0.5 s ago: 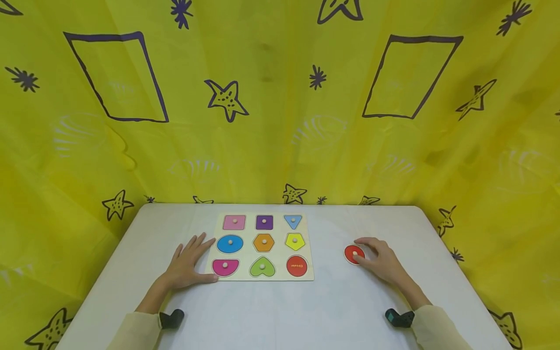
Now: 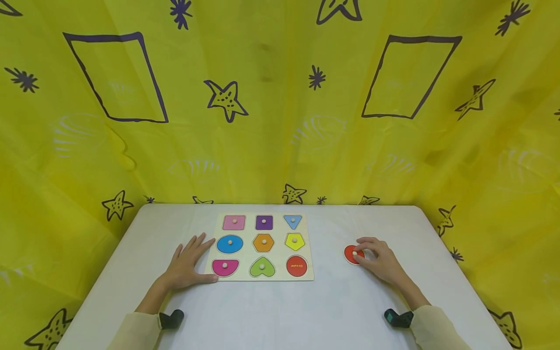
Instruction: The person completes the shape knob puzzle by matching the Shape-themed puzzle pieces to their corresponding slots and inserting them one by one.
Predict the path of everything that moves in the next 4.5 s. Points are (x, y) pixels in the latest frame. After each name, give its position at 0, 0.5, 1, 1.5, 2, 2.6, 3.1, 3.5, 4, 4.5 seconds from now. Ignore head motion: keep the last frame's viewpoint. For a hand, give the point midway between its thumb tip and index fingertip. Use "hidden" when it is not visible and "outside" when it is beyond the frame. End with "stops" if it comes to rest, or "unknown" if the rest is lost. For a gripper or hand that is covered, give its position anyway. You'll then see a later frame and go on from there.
red circle knob puzzle piece: (353, 254) (354, 254) (354, 254) (354, 250) (352, 240) (345, 238) (328, 240) (314, 245) (302, 255) (299, 261)
right hand: (358, 255) (358, 255) (359, 254) (358, 250) (357, 239) (350, 237) (333, 241) (318, 246) (306, 256) (302, 263)

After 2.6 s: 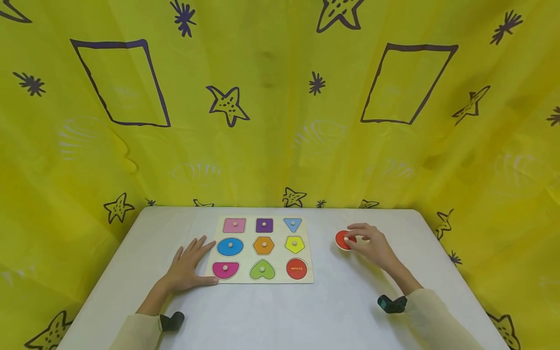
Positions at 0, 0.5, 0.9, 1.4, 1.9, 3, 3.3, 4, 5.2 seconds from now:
red circle knob puzzle piece: (345, 240) (328, 243) (314, 247) (302, 257) (299, 263) (296, 267) stops
right hand: (349, 240) (332, 243) (318, 248) (306, 258) (302, 265) (300, 270) (300, 270) (300, 269) (326, 228)

